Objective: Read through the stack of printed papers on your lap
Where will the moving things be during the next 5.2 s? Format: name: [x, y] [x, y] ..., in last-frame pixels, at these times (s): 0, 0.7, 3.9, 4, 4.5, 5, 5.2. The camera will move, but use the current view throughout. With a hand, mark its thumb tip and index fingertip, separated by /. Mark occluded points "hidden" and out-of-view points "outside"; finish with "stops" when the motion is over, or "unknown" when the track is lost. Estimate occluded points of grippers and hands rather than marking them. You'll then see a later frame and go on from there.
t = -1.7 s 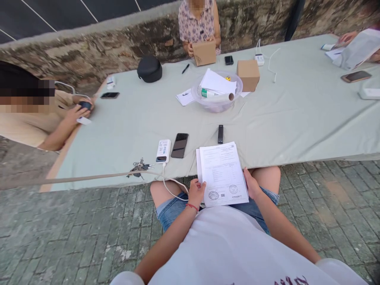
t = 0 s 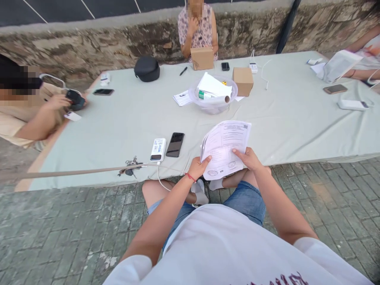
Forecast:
stack of printed papers: [224, 150] [226, 170] [231, 165] [232, 166] stops
right hand: [234, 150]/[231, 148] [242, 165]/[240, 168] [247, 162]/[243, 164] [247, 162]/[243, 164] [249, 162]/[246, 165] [250, 162]/[247, 165] [256, 155]/[254, 155]

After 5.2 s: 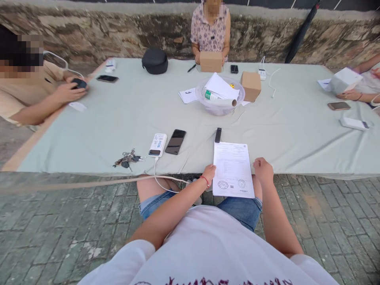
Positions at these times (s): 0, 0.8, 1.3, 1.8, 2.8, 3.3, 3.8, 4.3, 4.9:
stack of printed papers: [233, 169] [231, 173] [228, 177] [228, 179] [223, 183] stops
left hand: [220, 166]/[219, 168] [217, 168]/[216, 169] [215, 170]/[215, 172] [215, 171]/[213, 174] [207, 175]/[207, 180] [207, 175]/[208, 179] [207, 175]/[208, 179] [208, 175]/[209, 179] [208, 175]/[211, 178]
right hand: [255, 161]/[253, 161] [217, 143]/[215, 135] [221, 143]/[218, 134] [222, 142]/[220, 136] [215, 152]/[212, 149] [215, 154]/[212, 150] [214, 155]/[211, 151] [214, 155]/[211, 151] [211, 160]/[208, 154]

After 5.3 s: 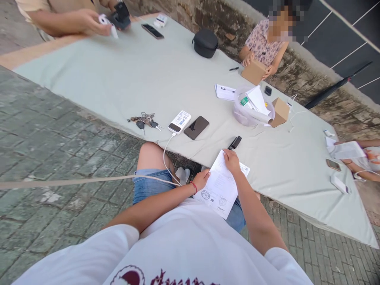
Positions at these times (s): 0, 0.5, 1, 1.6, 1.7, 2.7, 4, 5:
stack of printed papers: [221, 184] [221, 183] [220, 183] [223, 181] [224, 180] [227, 177] [219, 186] [212, 177]
black stapler: [235, 143] [235, 143] [235, 143] [235, 143] [235, 143] hidden [226, 141] [228, 146]
left hand: [210, 172]/[210, 177] [210, 174]/[210, 179] [209, 174]/[206, 179] [210, 173]/[208, 178] [210, 171]/[209, 178] [210, 172]/[212, 177] [203, 183]/[201, 190] [199, 182]/[202, 185]
right hand: [225, 153]/[222, 150] [232, 153]/[233, 158] [234, 155]/[234, 159] [233, 152]/[234, 156] [234, 151]/[234, 154] unknown

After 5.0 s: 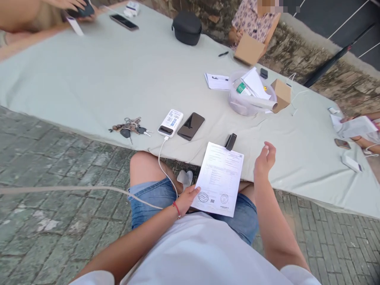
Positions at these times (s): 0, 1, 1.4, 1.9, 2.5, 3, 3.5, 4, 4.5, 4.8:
stack of printed papers: [218, 179] [223, 187] [218, 182] [221, 181] [224, 182] [222, 182] [221, 183] stops
left hand: [204, 188]/[208, 188] [200, 194]/[203, 195] [196, 191]/[197, 188] [197, 196]/[196, 189] [194, 194]/[196, 193] [191, 190]/[194, 190] [187, 190]/[191, 188] stops
right hand: [266, 147]/[263, 143] [235, 196]/[232, 192] [228, 199]/[227, 193] [234, 197]/[233, 192] [238, 198]/[237, 194] [232, 198]/[231, 193] [232, 200]/[231, 193] [228, 201]/[227, 194] stops

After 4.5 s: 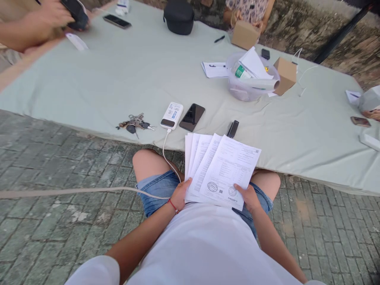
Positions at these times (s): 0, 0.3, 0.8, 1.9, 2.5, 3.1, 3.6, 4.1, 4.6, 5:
stack of printed papers: [223, 170] [223, 170] [220, 169] [212, 165] [237, 126] [246, 138] [251, 142] [232, 167] [230, 168] [230, 170]
left hand: [194, 178]/[198, 180] [194, 178]/[198, 180] [198, 184]/[199, 179] [203, 185]/[203, 181] [211, 142]/[210, 135] [224, 144]/[221, 134] [225, 153]/[222, 155] [217, 160]/[219, 159] [211, 157]/[211, 159] [212, 158]/[214, 159]
right hand: [234, 184]/[233, 182] [236, 185]/[234, 182] [239, 180]/[238, 176] [220, 174]/[218, 168] [241, 148]/[244, 136] [242, 145]/[244, 134] [247, 151]/[247, 142] [253, 170]/[247, 170] [252, 171]/[246, 172] [255, 171]/[250, 170]

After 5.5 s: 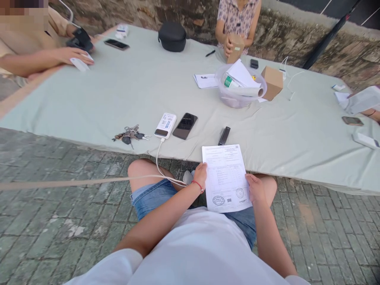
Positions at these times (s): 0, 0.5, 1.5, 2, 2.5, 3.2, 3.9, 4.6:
stack of printed papers: [226, 178] [230, 172] [230, 177] [229, 177] [222, 181] [219, 178] [224, 178] [223, 178]
left hand: [211, 161]/[211, 165] [214, 166]/[213, 173] [213, 170]/[211, 176] [213, 172]/[211, 176] [206, 177]/[205, 181] [200, 176]/[208, 179] [203, 182]/[205, 181] [203, 183]/[203, 180]
right hand: [245, 175]/[243, 177] [249, 175]/[246, 176] [229, 150]/[222, 137] [228, 152]/[221, 139] [239, 153]/[238, 144] [234, 181]/[231, 178] [242, 182]/[241, 180] [240, 183]/[239, 180]

